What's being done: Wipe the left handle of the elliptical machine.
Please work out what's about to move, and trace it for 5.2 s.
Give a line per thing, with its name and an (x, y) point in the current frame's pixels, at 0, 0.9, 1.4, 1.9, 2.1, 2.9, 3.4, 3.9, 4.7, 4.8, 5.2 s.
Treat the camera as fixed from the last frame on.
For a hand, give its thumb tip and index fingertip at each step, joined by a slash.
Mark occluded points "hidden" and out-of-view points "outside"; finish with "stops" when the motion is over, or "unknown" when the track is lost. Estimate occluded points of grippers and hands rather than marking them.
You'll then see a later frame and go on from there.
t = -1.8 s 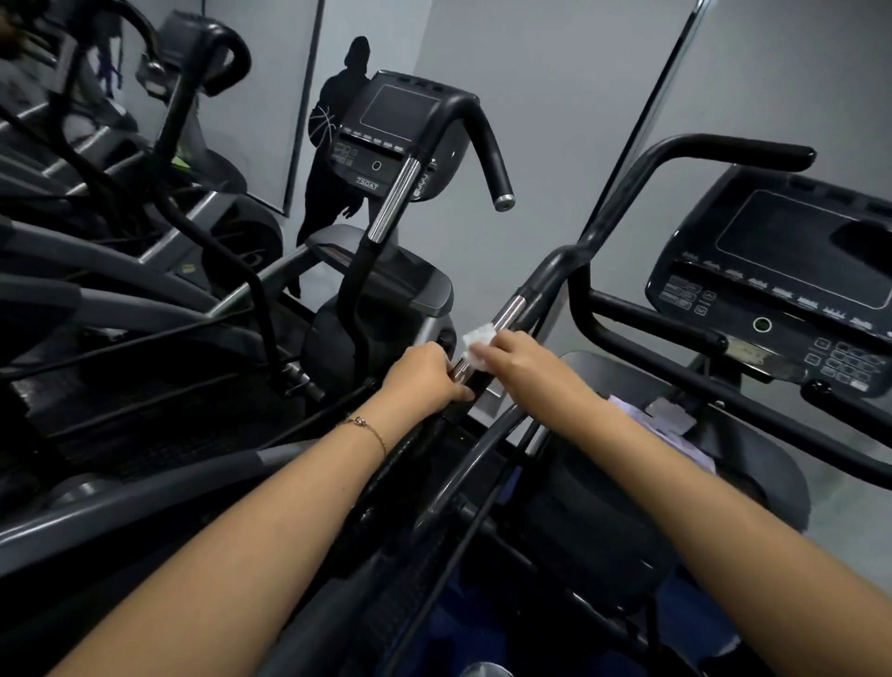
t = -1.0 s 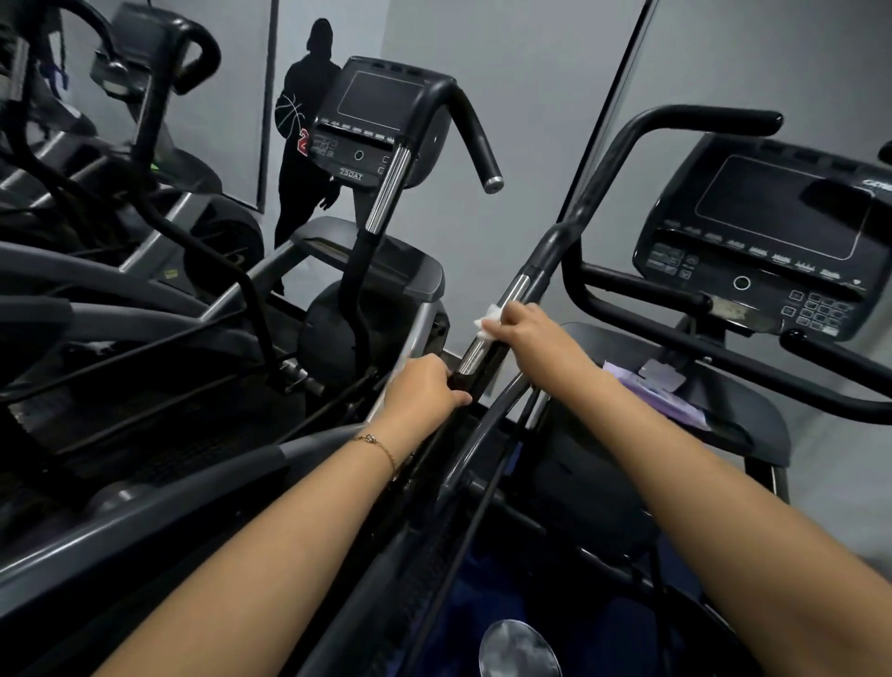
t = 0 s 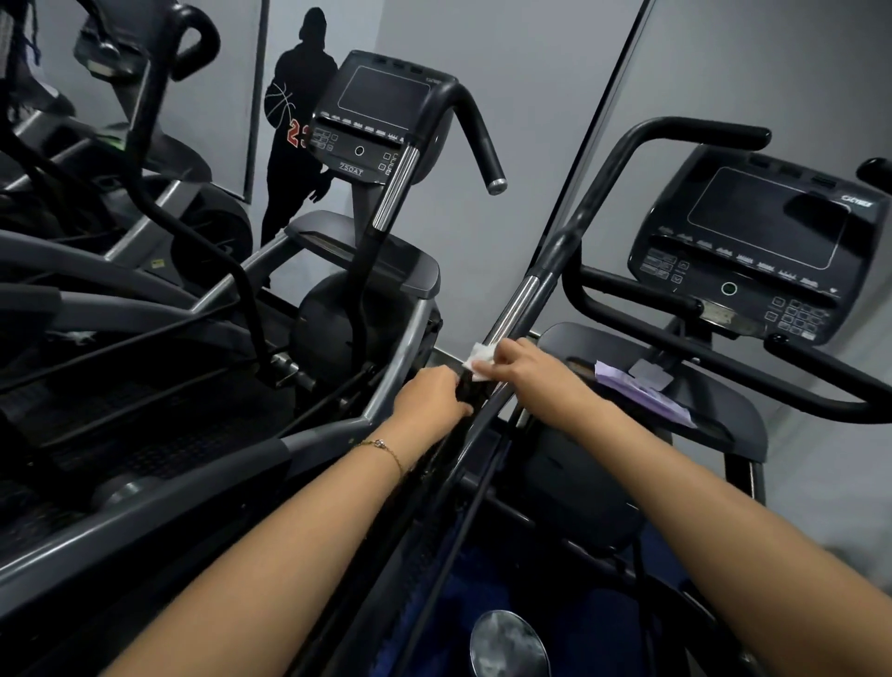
white wet wipe: (481, 360) (449, 417) (454, 406) (423, 455) (426, 446) (396, 503) (379, 516) (369, 545) (310, 624) (290, 654) outside
left hand: (468, 403)/(462, 393) (434, 451)/(424, 443) (419, 479)/(407, 455) (408, 496)/(401, 481) (392, 508)/(386, 493) (363, 540)/(362, 520) (346, 572)/(346, 543) (297, 630)/(305, 598) outside outside outside
right hand: (511, 376)/(469, 354) (484, 471)/(439, 429) (449, 431)/(442, 417) (416, 486)/(412, 479) (427, 468)/(411, 455) (403, 527)/(386, 500) (386, 534)/(370, 510) (373, 575)/(358, 542) (322, 664)/(289, 616) outside/(266, 650) outside

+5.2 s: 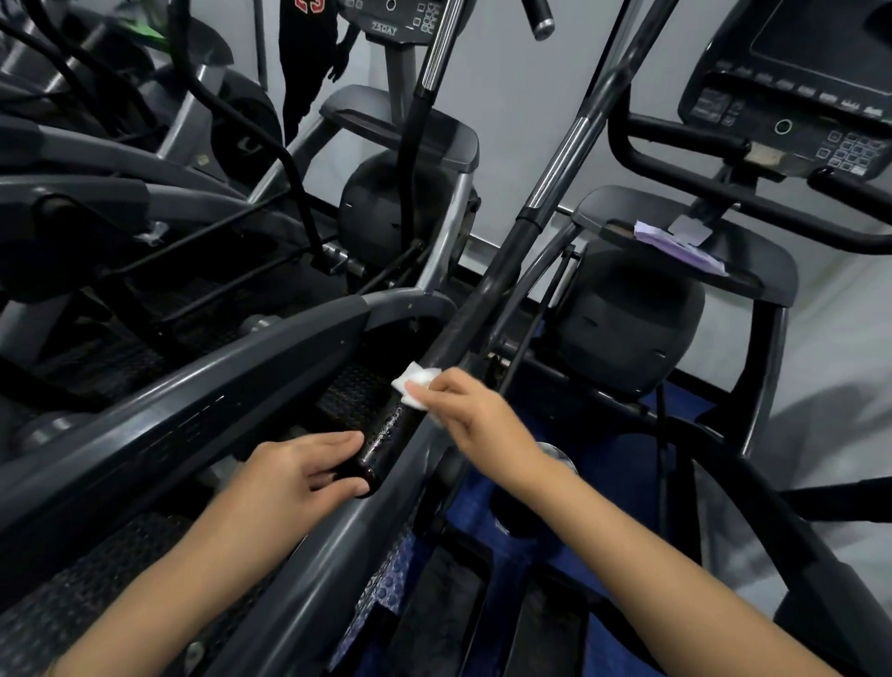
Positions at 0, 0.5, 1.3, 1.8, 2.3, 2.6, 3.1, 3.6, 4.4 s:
white wet wipe: (415, 384) (417, 381) (392, 421) (398, 411) (369, 434) (360, 432) (370, 421) (463, 445) hidden
left hand: (368, 486)/(371, 430) (368, 479)/(369, 426) (371, 471)/(365, 422) (369, 474)/(367, 425) (367, 475)/(365, 442) (367, 472)/(363, 450) (368, 469)/(356, 453) (369, 472)/(375, 414) (391, 435)/(398, 399)
right hand: (432, 401)/(401, 385) (430, 404)/(403, 383) (404, 458)/(378, 418) (421, 443)/(393, 403) (398, 450)/(359, 440) (404, 445)/(354, 440) (387, 412)/(355, 417) (456, 455)/(462, 429) (383, 463)/(374, 452)

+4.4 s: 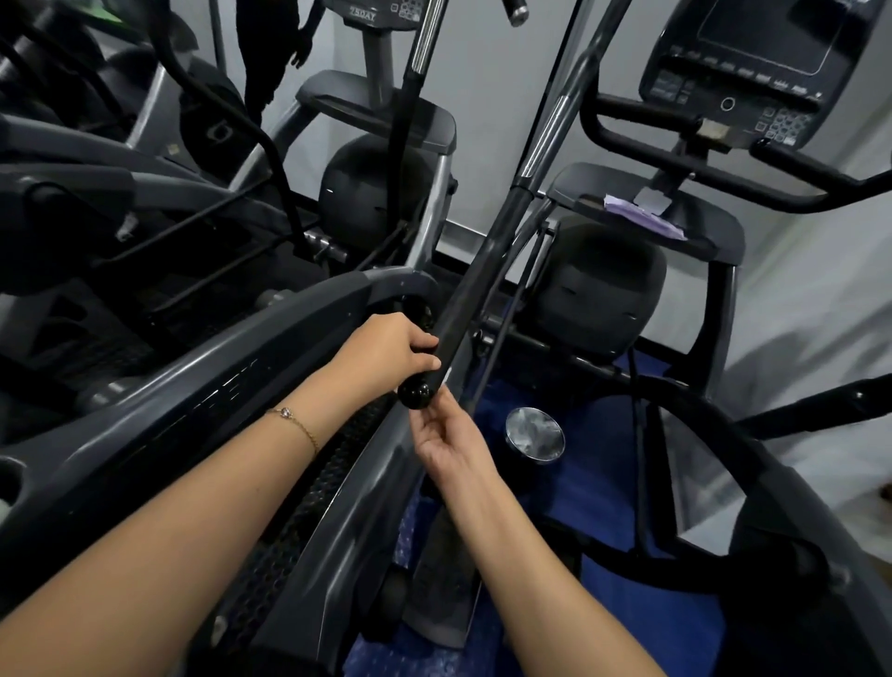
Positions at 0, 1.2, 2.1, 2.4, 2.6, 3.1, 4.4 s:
white wet wipe: hidden (461, 294) (465, 326) (457, 344) (463, 333) (462, 351) (487, 280)
left hand: (438, 359)/(437, 334) (459, 327)/(450, 309) (466, 310)/(459, 288) (465, 309)/(459, 290) (466, 307)/(457, 289) (476, 301)/(475, 268) (481, 270)/(478, 258)
right hand: (426, 389)/(420, 379) (470, 308)/(457, 299) (466, 326)/(471, 319) (454, 342)/(463, 336) (458, 334)/(466, 327) (461, 344)/(467, 339) (491, 282)/(485, 278)

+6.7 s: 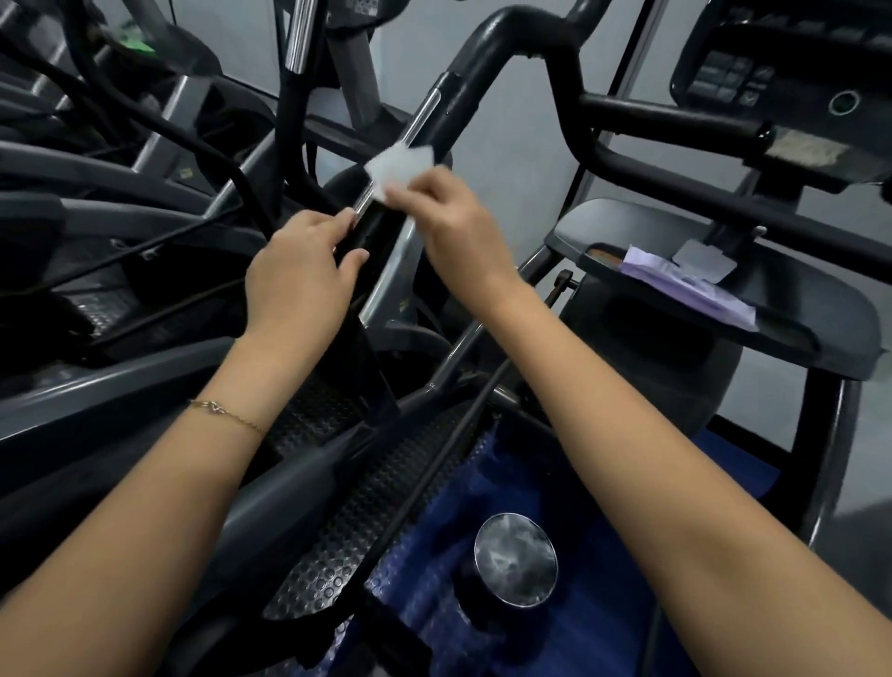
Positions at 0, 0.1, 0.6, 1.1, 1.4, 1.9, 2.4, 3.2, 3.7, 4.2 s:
white wet wipe: (399, 170) (422, 133) (423, 179) (400, 173) (462, 52) (415, 123) (435, 183) (516, 61) (543, 57) (552, 55)
left hand: (364, 239)/(349, 196) (360, 240)/(349, 200) (365, 244)/(347, 213) (376, 236)/(353, 202) (398, 204)/(377, 166) (399, 209)/(376, 166) (394, 199)/(374, 171) (510, 38)/(497, 10) (510, 18)/outside (514, 17)/outside
right hand: (399, 205)/(381, 189) (418, 172)/(410, 156) (420, 209)/(420, 197) (395, 192)/(400, 193) (461, 89)/(458, 85) (426, 165)/(420, 145) (438, 189)/(454, 168) (494, 88)/(493, 79) (543, 62)/(542, 36) (556, 54)/(546, 40)

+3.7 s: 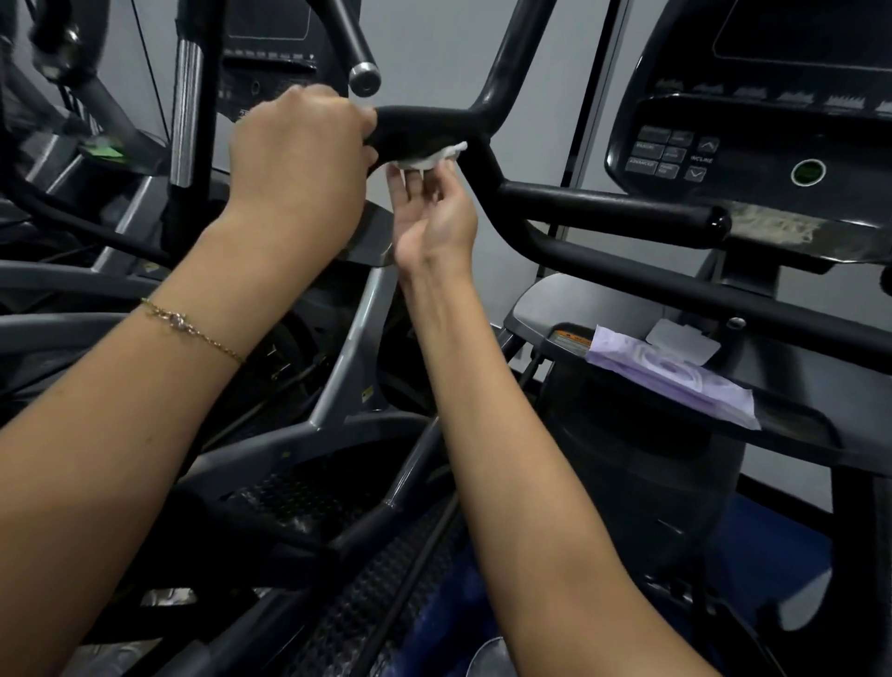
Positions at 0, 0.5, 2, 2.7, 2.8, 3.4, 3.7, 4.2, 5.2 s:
white wet wipe: (432, 158) (447, 153) (490, 133) (393, 116) (404, 113) (322, 116) (287, 167) (207, 280) outside
left hand: (360, 127)/(354, 97) (364, 126)/(357, 96) (361, 127)/(365, 92) (360, 135)/(362, 106) (339, 165)/(330, 121) (274, 275)/(257, 271) (190, 420)/(179, 403) (126, 499)/(130, 456) outside
right hand: (432, 163)/(427, 135) (449, 153)/(441, 136) (496, 144)/(494, 123) (397, 147)/(387, 132) (406, 139)/(396, 125) (330, 117)/(330, 128) (304, 177)/(301, 177) (220, 317)/(205, 285) (11, 673)/outside

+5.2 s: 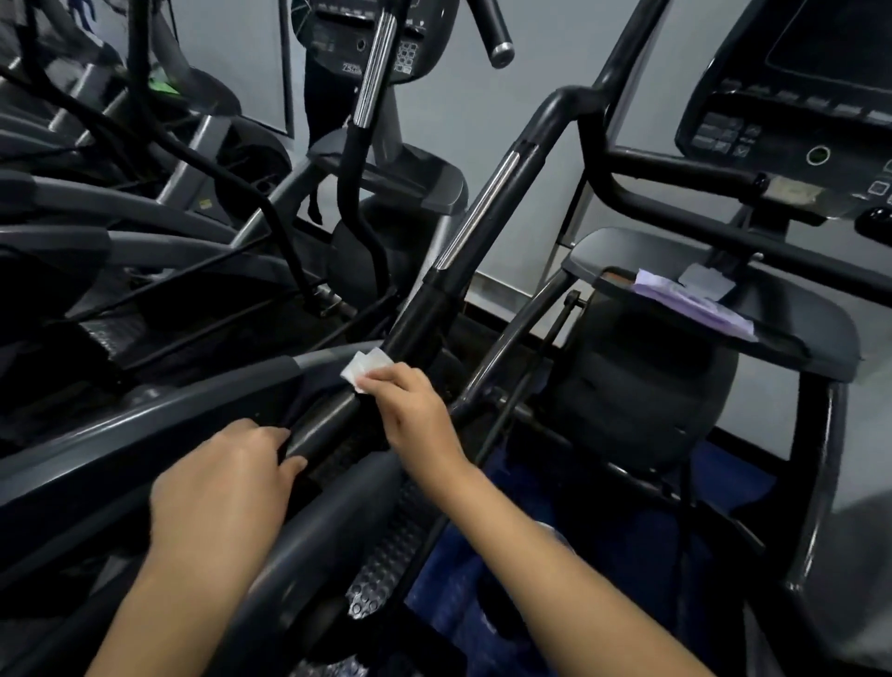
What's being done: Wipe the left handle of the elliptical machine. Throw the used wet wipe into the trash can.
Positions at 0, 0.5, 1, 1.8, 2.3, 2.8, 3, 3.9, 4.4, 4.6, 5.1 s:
white wet wipe: (365, 367) (351, 374) (294, 421) (178, 512) (75, 591) (67, 596) (31, 631) outside outside outside (633, 440)
left hand: (308, 432)/(296, 402) (264, 480)/(253, 450) (176, 560)/(160, 526) (125, 611)/(117, 551) outside/(21, 630) outside outside outside outside outside (642, 418)/(643, 392)
right hand: (380, 392)/(363, 377) (365, 394)/(347, 385) (308, 440)/(291, 432) (201, 541)/(181, 528) (118, 620)/(84, 606) (96, 625)/(77, 605) (56, 667)/(35, 638) outside outside outside (644, 452)/(655, 428)

